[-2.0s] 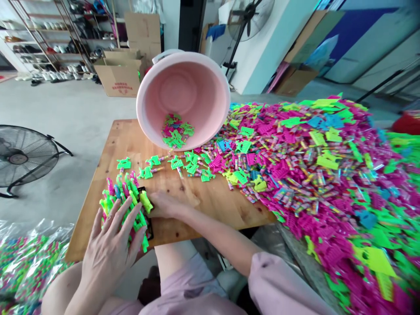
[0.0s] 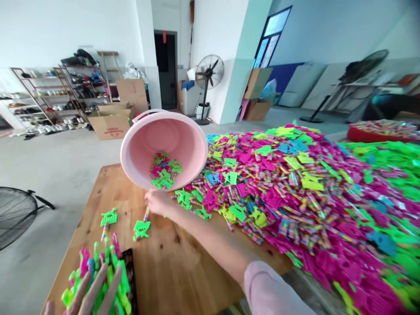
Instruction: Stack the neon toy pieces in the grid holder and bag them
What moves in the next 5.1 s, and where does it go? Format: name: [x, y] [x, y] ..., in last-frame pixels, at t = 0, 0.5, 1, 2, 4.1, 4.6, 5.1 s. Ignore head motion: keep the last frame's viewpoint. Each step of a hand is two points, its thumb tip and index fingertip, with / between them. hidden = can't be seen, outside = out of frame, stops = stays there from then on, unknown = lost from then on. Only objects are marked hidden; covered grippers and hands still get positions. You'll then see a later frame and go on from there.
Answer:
black grid holder with neon toys: [105, 284] [105, 284] [105, 284] [105, 284] [96, 314] outside outside
pink toy piece: hidden [161, 177] [158, 177] [133, 239] hidden hidden hidden
right hand: [152, 202]/[148, 201] [165, 177]/[164, 175] [159, 184]/[158, 181] [129, 255]/[133, 250] [109, 285]/[130, 245] outside unknown

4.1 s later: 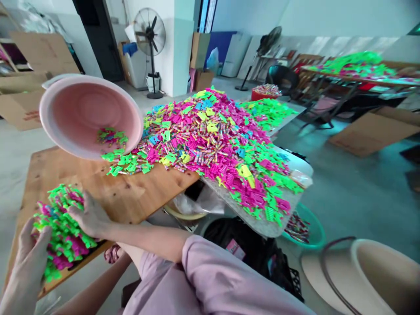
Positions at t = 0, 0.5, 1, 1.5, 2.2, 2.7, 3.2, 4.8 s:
black grid holder with neon toys: [66, 232] [73, 231] [73, 231] [73, 231] [73, 231] [73, 231] [73, 231] [90, 227]
clear plastic bag: hidden [188, 206] [169, 230] [158, 219] [154, 220] [166, 225] [157, 222] [76, 177]
right hand: [69, 212]/[84, 192] [207, 213]/[203, 215] [153, 280]/[150, 274] [159, 236]/[168, 238] [200, 185]/[190, 201] [205, 205]/[200, 205] [167, 208]/[181, 210] unknown

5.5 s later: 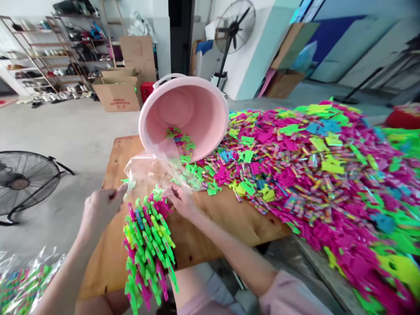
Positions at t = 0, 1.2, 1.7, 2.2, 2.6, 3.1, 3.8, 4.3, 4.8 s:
clear plastic bag: [156, 173] [192, 164] [202, 170] [202, 170] [202, 170] [202, 170] [202, 170] [202, 170] [246, 198]
pink toy piece: [162, 207] [162, 207] [165, 210] [181, 197] [188, 222] [194, 220] [194, 220] [194, 220] [184, 222]
small red candy tube: hidden hidden hidden [162, 211] [162, 211] [157, 212] [157, 211] [252, 225] hidden
left hand: [127, 190]/[123, 205] [159, 207]/[159, 196] [158, 208]/[160, 197] [157, 207]/[159, 198] [157, 209]/[158, 198] [158, 208]/[160, 199] [158, 209]/[160, 200] [159, 201]/[160, 187] [211, 178]/[207, 180]
right hand: [165, 192]/[168, 198] [199, 180]/[195, 171] [158, 216]/[165, 208] [175, 200]/[175, 202] [186, 213]/[190, 207] [156, 225]/[156, 220] [154, 215]/[156, 213] [237, 225]/[231, 215] [183, 230]/[186, 219]

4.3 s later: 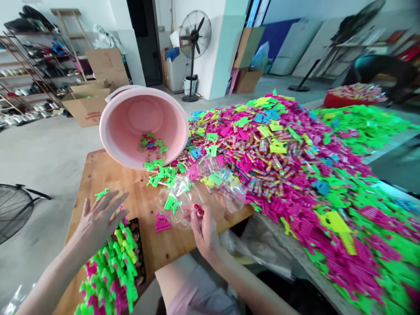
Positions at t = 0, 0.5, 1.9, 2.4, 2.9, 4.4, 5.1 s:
clear plastic bag: [209, 186] [209, 189] [212, 171] [137, 213] [65, 253] hidden [69, 252]
left hand: [125, 207]/[128, 193] [176, 176]/[175, 179] [176, 163]/[179, 163] unknown
right hand: [194, 213]/[189, 206] [159, 230]/[161, 219] [204, 198]/[205, 194] [250, 168]/[259, 161] [164, 182]/[159, 184] [155, 152]/[153, 151] [155, 163]/[157, 163]

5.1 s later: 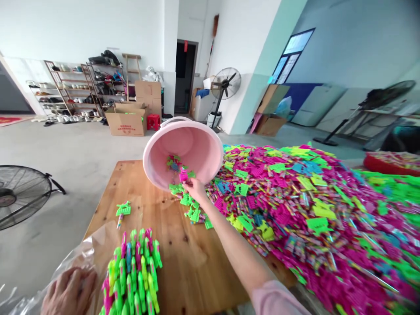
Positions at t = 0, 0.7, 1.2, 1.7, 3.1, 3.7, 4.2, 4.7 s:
black grid holder with neon toys: [133, 273] [133, 273] [133, 273] [133, 273] [133, 273] [134, 303] outside outside
clear plastic bag: [82, 262] [83, 253] [84, 250] hidden [141, 210] [146, 212] [121, 250] [142, 287]
pink toy piece: [184, 176] [167, 223] [154, 234] [150, 231] hidden hidden hidden hidden
left hand: [88, 289]/[95, 275] [81, 286]/[84, 272] [86, 280]/[88, 273] unknown
right hand: [182, 185]/[183, 185] [155, 239]/[160, 237] [156, 242]/[153, 244] [161, 245]/[155, 235] [166, 228]/[161, 228] [158, 247]/[152, 255] [149, 286]/[154, 293] outside

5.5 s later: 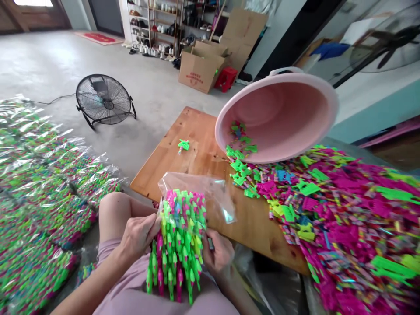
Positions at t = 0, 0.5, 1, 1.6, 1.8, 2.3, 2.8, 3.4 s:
black grid holder with neon toys: [177, 243] [178, 237] [160, 248] outside outside outside outside hidden
clear plastic bag: [194, 197] [194, 196] [164, 230] outside outside outside hidden hidden
left hand: [159, 218]/[152, 234] [160, 220]/[159, 230] [130, 274]/[132, 277] outside outside outside unknown
right hand: [203, 234]/[199, 237] [204, 233]/[200, 244] [187, 272]/[190, 280] [22, 179]/[58, 191] outside outside unknown

